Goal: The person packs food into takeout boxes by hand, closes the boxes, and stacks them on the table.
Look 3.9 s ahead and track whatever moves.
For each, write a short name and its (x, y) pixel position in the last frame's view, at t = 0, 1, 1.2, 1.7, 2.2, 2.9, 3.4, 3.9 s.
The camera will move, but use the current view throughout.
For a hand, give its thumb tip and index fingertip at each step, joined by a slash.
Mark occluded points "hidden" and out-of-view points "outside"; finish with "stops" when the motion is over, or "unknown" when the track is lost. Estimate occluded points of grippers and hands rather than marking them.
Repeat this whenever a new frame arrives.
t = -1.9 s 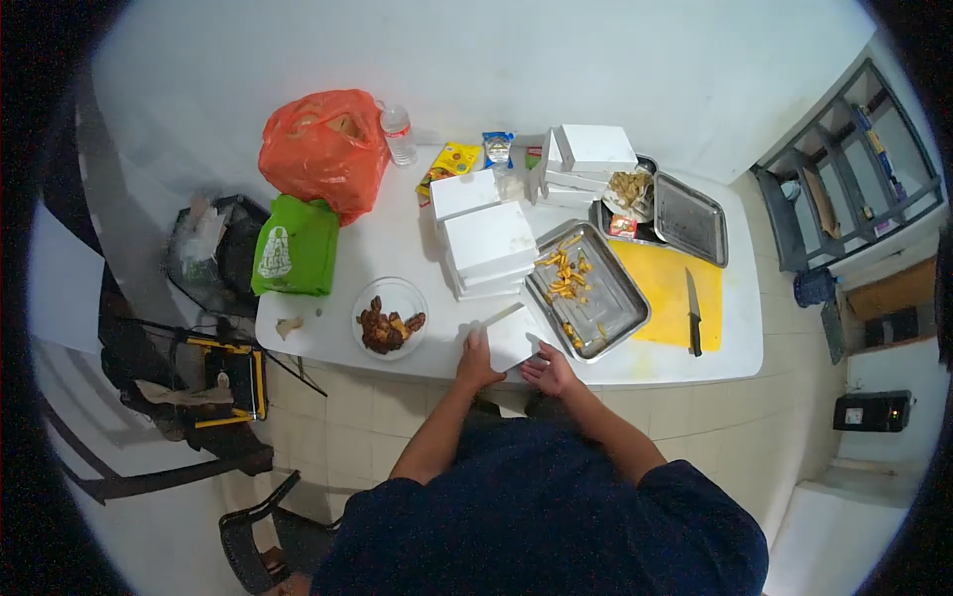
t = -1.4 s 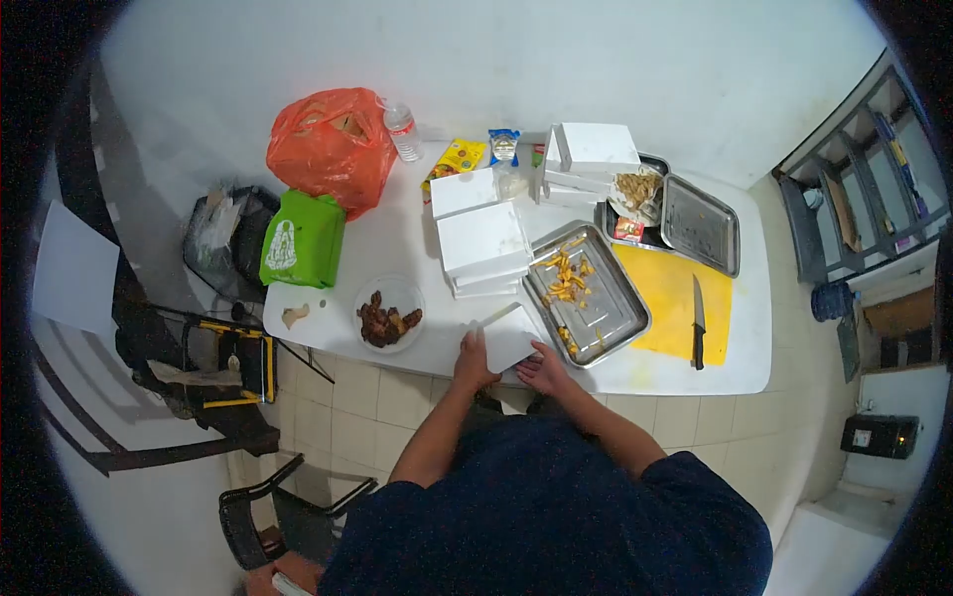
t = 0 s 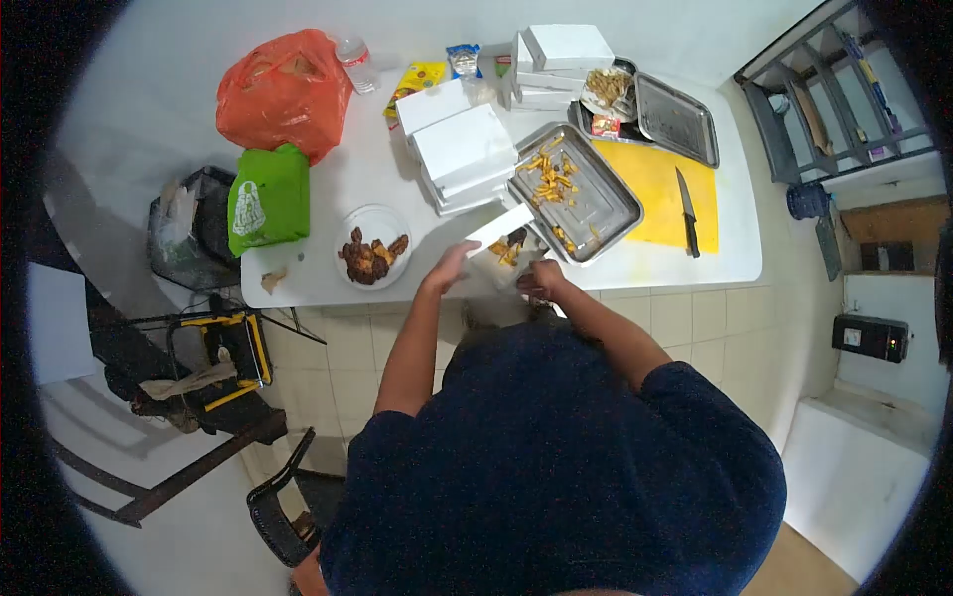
left hand: (475, 244)/(478, 244) (481, 273)/(462, 254) (484, 277)/(462, 260) (485, 284)/(463, 272) (488, 285)/(465, 271) (487, 285)/(468, 268) (493, 279)/(478, 268) (491, 278)/(473, 269)
right hand: (526, 262)/(520, 271) (536, 266)/(540, 280) (555, 252)/(555, 261) (591, 231)/(593, 222) (570, 241)/(566, 230) (559, 243)/(566, 243) (572, 239)/(575, 235) (563, 247)/(568, 243)

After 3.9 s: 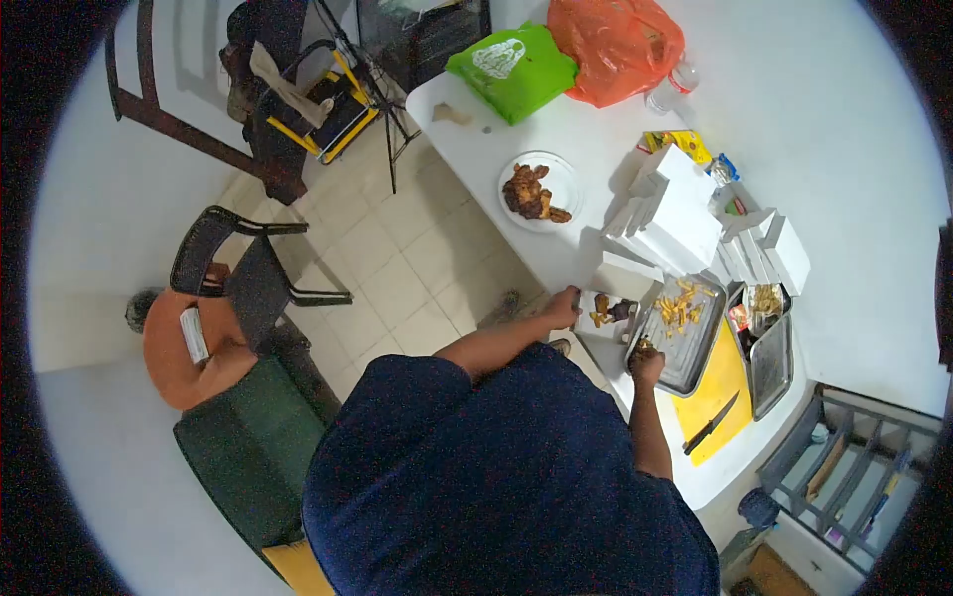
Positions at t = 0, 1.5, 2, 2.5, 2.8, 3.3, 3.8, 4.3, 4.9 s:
white takeout box: (612, 307) (612, 302) (609, 301) (610, 299) (605, 297) (612, 289) (606, 296) (597, 292) (599, 292)
small bunch of french fries: (643, 347) (620, 316) (625, 318) hidden hidden hidden hidden hidden hidden
left hand: (580, 311)/(576, 291) (578, 323)/(579, 303) (578, 317)/(576, 297) (574, 308)/(576, 290) (578, 297)/(575, 271) (595, 258)/(609, 241) (567, 283)/(593, 265) (560, 305)/(583, 279) (573, 299)/(572, 273)
right hand: (637, 351)/(642, 353) (624, 319)/(626, 313) (628, 319)/(630, 311) (633, 329)/(635, 316) (646, 316)/(658, 306) (645, 295)/(657, 281) (633, 323)/(643, 297) (611, 331)/(623, 308) (614, 317)/(621, 314)

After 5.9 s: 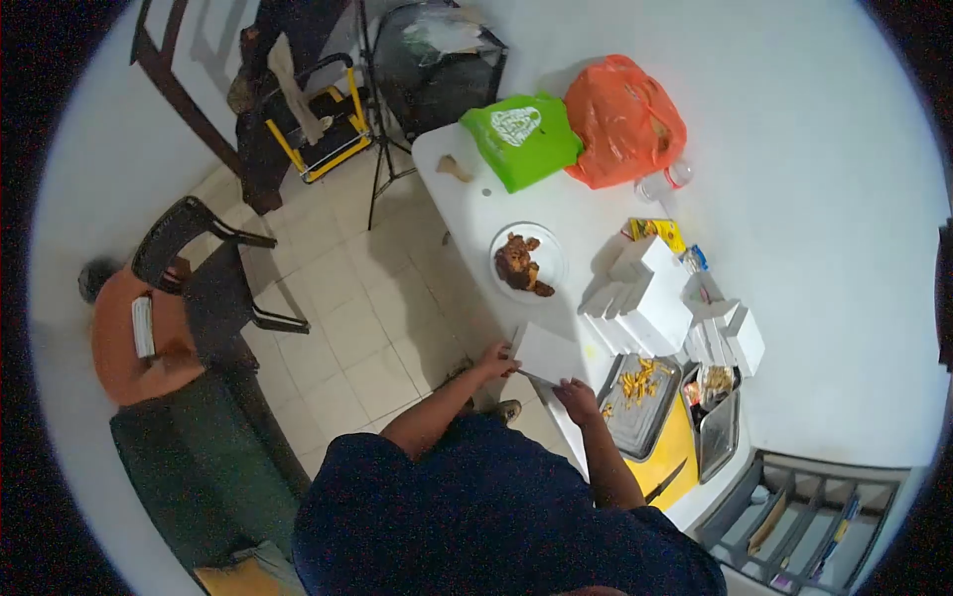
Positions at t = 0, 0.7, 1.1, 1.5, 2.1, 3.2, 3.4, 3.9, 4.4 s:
white takeout box: (546, 355) (454, 345) (418, 328) (404, 324) (402, 316) (412, 302) (401, 281) (414, 236) (445, 212)
left hand: (520, 364)/(511, 343) (441, 363)/(432, 347) (408, 347)/(403, 334) (389, 337)/(391, 330) (362, 325)/(391, 318) (383, 310)/(380, 307) (394, 316)/(363, 275) (406, 292)/(370, 217) (417, 229)/(411, 185)
right hand: (562, 386)/(562, 380) (491, 357)/(492, 356) (459, 341)/(460, 337) (448, 326)/(445, 326) (440, 311)/(441, 315) (452, 300)/(458, 305) (445, 281)/(450, 288) (468, 239)/(467, 250) (500, 208)/(493, 219)

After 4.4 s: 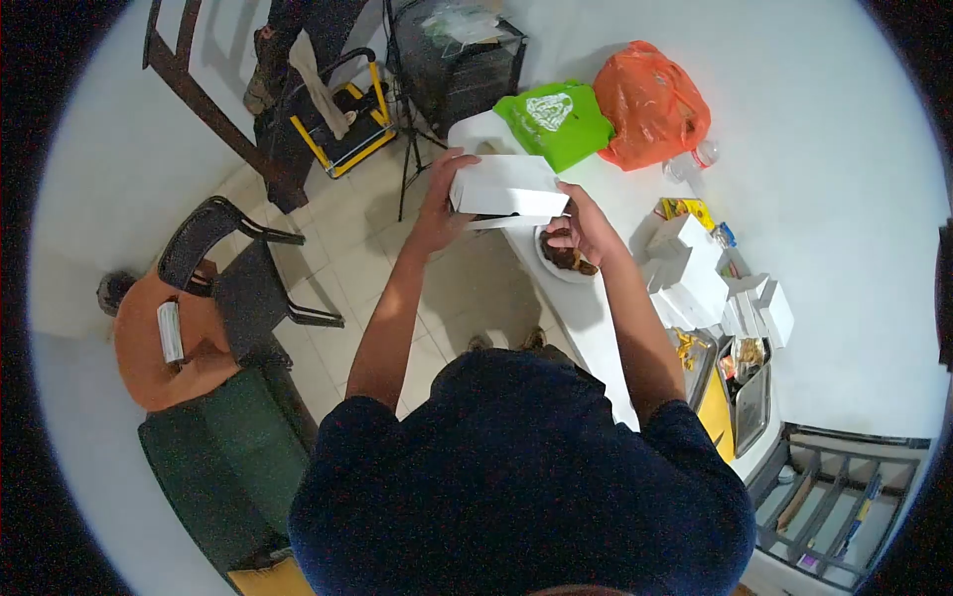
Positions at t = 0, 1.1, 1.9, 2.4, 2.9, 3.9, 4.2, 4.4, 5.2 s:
white takeout box: (508, 191) (523, 195) (535, 190) (533, 184) (533, 177) (528, 189) (521, 207) (523, 225) (594, 263)
left hand: (482, 207)/(477, 164) (483, 204)/(484, 166) (486, 212)/(486, 164) (503, 216)/(490, 166) (525, 220)/(505, 170) (527, 241)/(505, 195) (494, 221)/(483, 202) (486, 232)/(486, 213) (567, 283)/(555, 240)
right hand: (560, 186)/(550, 198) (563, 208)/(579, 166) (587, 200)/(588, 166) (597, 185)/(582, 172) (558, 197)/(572, 183) (558, 207)/(551, 191) (573, 198)/(564, 197) (571, 213)/(561, 212) (632, 280)/(626, 272)

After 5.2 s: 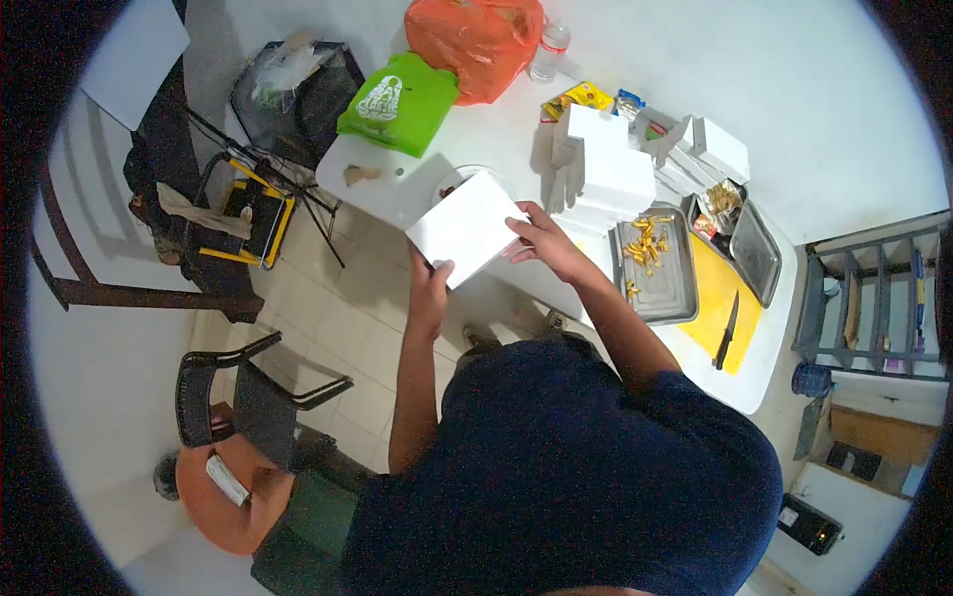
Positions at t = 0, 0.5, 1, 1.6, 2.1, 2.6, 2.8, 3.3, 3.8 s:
white takeout box: (468, 229) (574, 221) (629, 223) (651, 200) (674, 145) (655, 143) (641, 153) (629, 168) (624, 172)
left hand: (451, 265)/(423, 230) (560, 241)/(528, 214) (619, 255)/(605, 241) (635, 226)/(600, 188) (664, 165)/(638, 120) (643, 175)/(612, 126) (625, 177)/(603, 132) (598, 159)/(592, 154) (582, 169)/(583, 146)
right hand: (511, 222)/(509, 215) (614, 206)/(601, 197) (669, 215)/(657, 200) (685, 209)/(683, 191) (701, 151)/(697, 138) (686, 150)/(684, 141) (669, 159)/(671, 154) (648, 176)/(661, 175) (646, 178)/(654, 183)

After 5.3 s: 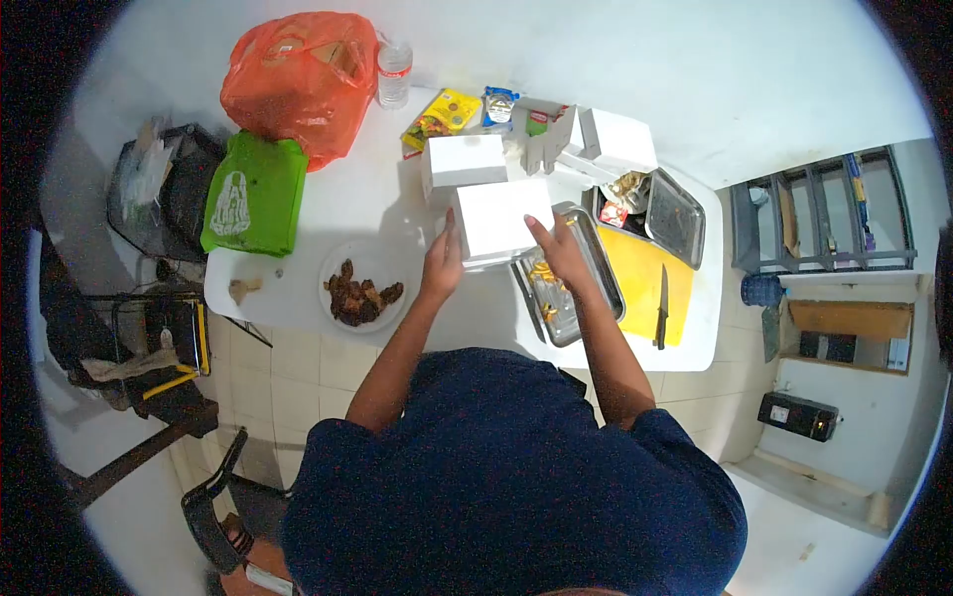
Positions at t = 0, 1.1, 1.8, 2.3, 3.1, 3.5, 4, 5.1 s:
left hand: (455, 233)/(448, 209) (490, 237)/(467, 215) (486, 236)/(464, 220) (480, 233)/(458, 219) (481, 232)/(463, 209) (481, 233)/(455, 204) (483, 232)/(460, 201) (487, 236)/(470, 206)

